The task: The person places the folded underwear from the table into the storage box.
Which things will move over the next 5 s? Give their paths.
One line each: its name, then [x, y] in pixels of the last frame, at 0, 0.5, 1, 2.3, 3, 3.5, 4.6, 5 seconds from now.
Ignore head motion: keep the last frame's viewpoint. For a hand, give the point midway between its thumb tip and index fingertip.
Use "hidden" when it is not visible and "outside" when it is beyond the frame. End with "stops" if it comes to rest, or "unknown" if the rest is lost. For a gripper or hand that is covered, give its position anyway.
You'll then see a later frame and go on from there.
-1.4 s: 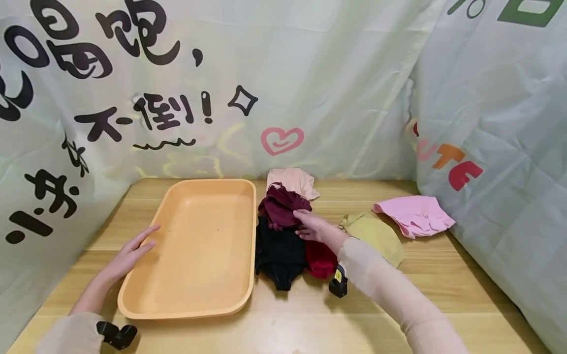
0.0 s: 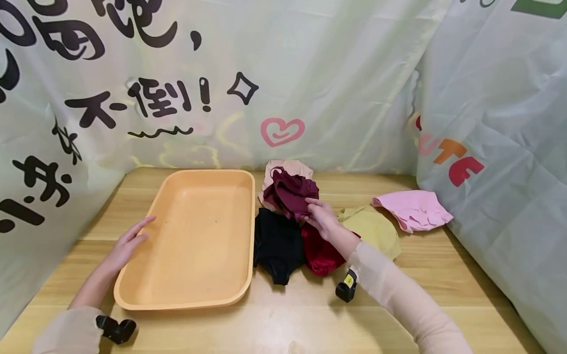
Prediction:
dark purple folded bra: [291, 192] [278, 182] [238, 184] [220, 194] stops
right hand: [311, 205] [301, 190] [263, 188] [240, 193] [241, 196] [261, 202] [289, 220] [287, 223]

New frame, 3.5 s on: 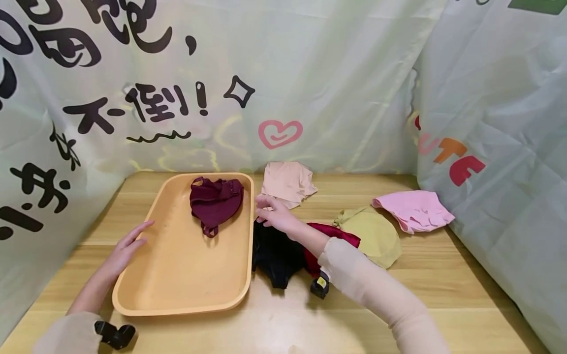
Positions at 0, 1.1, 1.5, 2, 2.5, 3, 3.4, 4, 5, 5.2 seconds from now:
black folded bra: [277, 254] [278, 250] [277, 253] [276, 256] [275, 258] [279, 246] [280, 236] [274, 215] [236, 210] [228, 217]
right hand: [259, 205] [288, 223] [286, 226] [281, 225] [280, 236] [289, 225] [296, 215] [295, 197] [258, 196] [251, 202]

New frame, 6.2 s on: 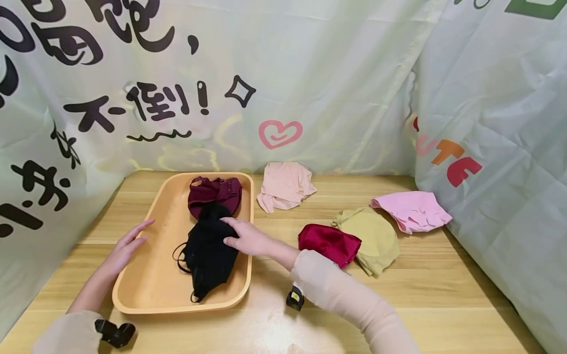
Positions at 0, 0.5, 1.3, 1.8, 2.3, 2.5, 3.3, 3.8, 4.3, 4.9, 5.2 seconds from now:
red satin folded bra: [329, 245] [329, 245] [329, 245] [329, 245] [329, 245] [325, 253] [319, 255] [313, 256] [312, 230] [289, 204] [265, 199]
right hand: [225, 231] [219, 251] [241, 234] [277, 229] [318, 223] [330, 225] [331, 235] [323, 241] [327, 228] [309, 203] [285, 201]

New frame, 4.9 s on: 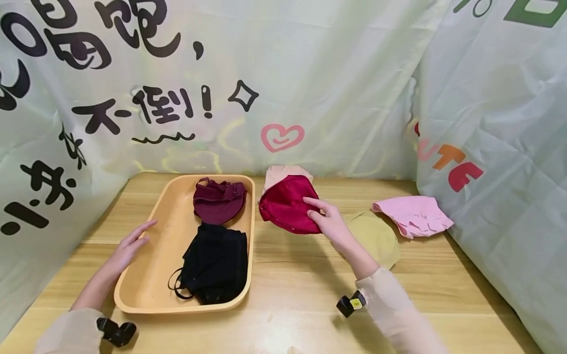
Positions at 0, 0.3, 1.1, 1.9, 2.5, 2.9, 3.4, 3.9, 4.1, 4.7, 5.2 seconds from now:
red satin folded bra: [290, 206] [265, 200] [220, 190] [217, 198] stops
right hand: [310, 206] [286, 204] [241, 191] [234, 202] [243, 203] [251, 212] [259, 221] [287, 220] [297, 219] [314, 200] [314, 183]

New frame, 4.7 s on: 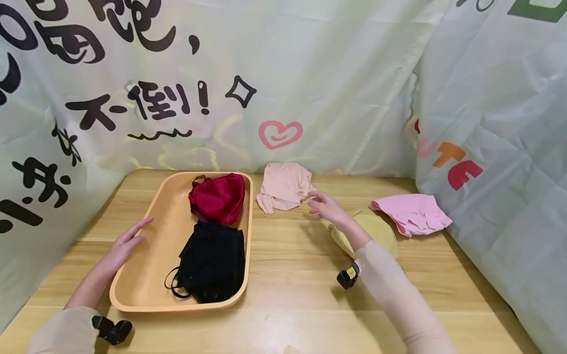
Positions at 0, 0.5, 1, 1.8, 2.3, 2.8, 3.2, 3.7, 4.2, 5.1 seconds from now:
pale peach folded underwear: [285, 185] [285, 185] [284, 186] [276, 184] [286, 186] [292, 178] [277, 181] [256, 191] [243, 202] [221, 245]
right hand: [313, 198] [312, 180] [308, 182] [286, 185] [301, 184] [311, 175] [296, 174] [280, 181] [267, 192] [242, 231]

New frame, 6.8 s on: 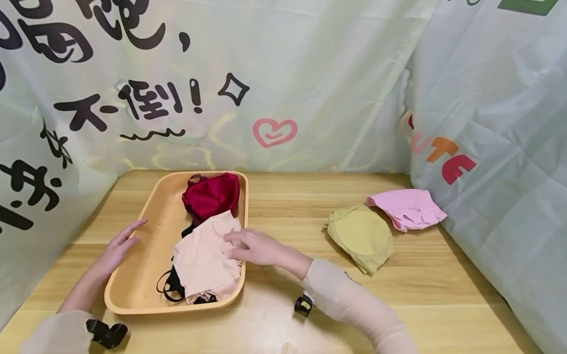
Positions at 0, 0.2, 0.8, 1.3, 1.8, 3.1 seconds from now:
mustard yellow folded bra: [361, 236] [361, 236] [361, 236] [361, 236] [361, 236] [341, 233]
right hand: [229, 247] [240, 238] [300, 212] [331, 215] [357, 214] [367, 220]

